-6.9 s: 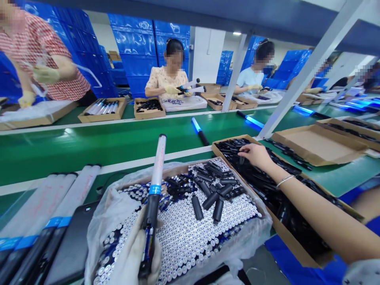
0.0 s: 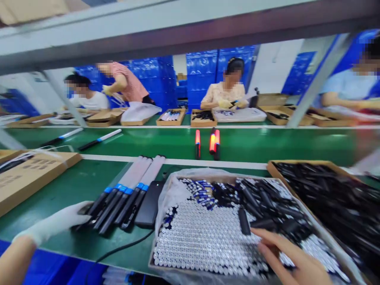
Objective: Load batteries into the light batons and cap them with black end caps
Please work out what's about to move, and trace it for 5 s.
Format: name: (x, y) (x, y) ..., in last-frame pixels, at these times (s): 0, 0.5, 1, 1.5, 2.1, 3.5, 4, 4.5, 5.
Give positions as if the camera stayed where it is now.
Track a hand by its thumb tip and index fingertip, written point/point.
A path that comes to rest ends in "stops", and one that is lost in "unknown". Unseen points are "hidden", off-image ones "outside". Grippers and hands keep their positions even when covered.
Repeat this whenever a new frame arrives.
clear light baton: hidden hidden (150, 173) (160, 185) hidden hidden (178, 192) (179, 190) (179, 188)
blue battery: hidden hidden hidden (205, 185) (185, 219) hidden hidden hidden hidden
blue battery: hidden hidden hidden hidden hidden (200, 189) (189, 217) hidden hidden
right hand: (259, 247)/(251, 237) (260, 243)/(247, 237) (204, 191)/(204, 190) (208, 189)/(206, 189) (193, 232)/(188, 233) (206, 193)/(202, 193) (195, 208)/(184, 211) (211, 199)/(204, 197) (217, 205)/(210, 205)

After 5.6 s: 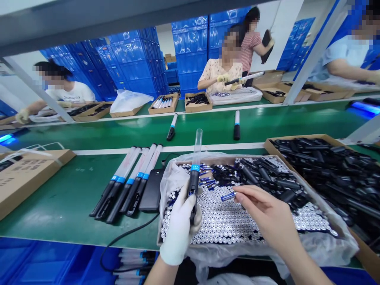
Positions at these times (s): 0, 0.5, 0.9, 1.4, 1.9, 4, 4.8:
clear light baton: (195, 169) (199, 170) (195, 171) (189, 174) (206, 163) (196, 172) (206, 111)
blue battery: (228, 196) (194, 198) (195, 203) hidden hidden hidden hidden
left hand: (197, 196)/(191, 181) (186, 194)/(189, 188) unknown
right hand: (235, 195)/(229, 192) (204, 193)/(195, 190) (201, 200)/(195, 199) (232, 196)/(231, 194) (369, 182)/(357, 180) (214, 204)/(194, 211) unknown

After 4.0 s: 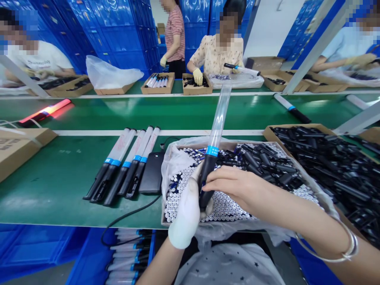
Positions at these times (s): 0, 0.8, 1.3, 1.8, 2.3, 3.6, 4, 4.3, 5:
clear light baton: (212, 151) (236, 75) (229, 104) (229, 104) (229, 104) (229, 104) (229, 104) (229, 104) hidden
frosted light baton: (108, 162) (108, 162) (108, 162) (93, 160) (152, 139) (186, 152) (186, 157) (195, 156) (206, 156)
blue battery: hidden hidden hidden hidden hidden hidden (204, 160) (211, 164) (199, 190)
left hand: (198, 178)/(201, 168) (204, 110)/(202, 115) (135, 133)/(134, 139) (95, 173)/(91, 165) (153, 164)/(159, 148) (196, 180)/(184, 162) (197, 182)/(188, 164) (199, 188)/(189, 166) (196, 177)/(198, 166)

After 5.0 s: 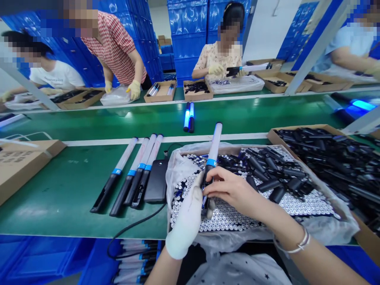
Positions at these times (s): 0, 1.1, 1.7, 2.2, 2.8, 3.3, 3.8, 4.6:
frosted light baton: (211, 163) (198, 163) (201, 164) (204, 163) (197, 160) (207, 155) (210, 157) (214, 162)
blue battery: hidden (211, 165) (208, 187) (199, 200) hidden hidden hidden hidden
left hand: (201, 185)/(203, 173) (202, 184)/(195, 168) (194, 179)/(201, 169) (198, 179)/(204, 173) (202, 184)/(202, 177) (200, 182)/(194, 177) unknown
right hand: (209, 191)/(203, 196) (213, 168)/(209, 168) (211, 190)/(207, 185) (202, 199)/(193, 196) (211, 196)/(198, 189) (356, 212)/(338, 203) (352, 160)/(347, 162) (226, 191)/(221, 182)

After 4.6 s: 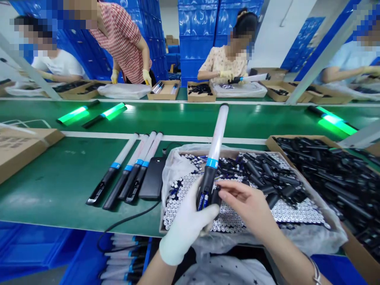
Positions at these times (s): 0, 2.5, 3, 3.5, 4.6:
frosted light baton: (212, 163) (205, 111) stops
frosted light baton: (115, 166) (115, 166) (107, 165) (167, 150) (194, 150)
blue battery: hidden hidden hidden (196, 166) (205, 198)
left hand: (216, 201)/(200, 176) (146, 141)/(143, 134) (101, 186)/(98, 178) (159, 186)/(164, 174) (206, 182)/(198, 162)

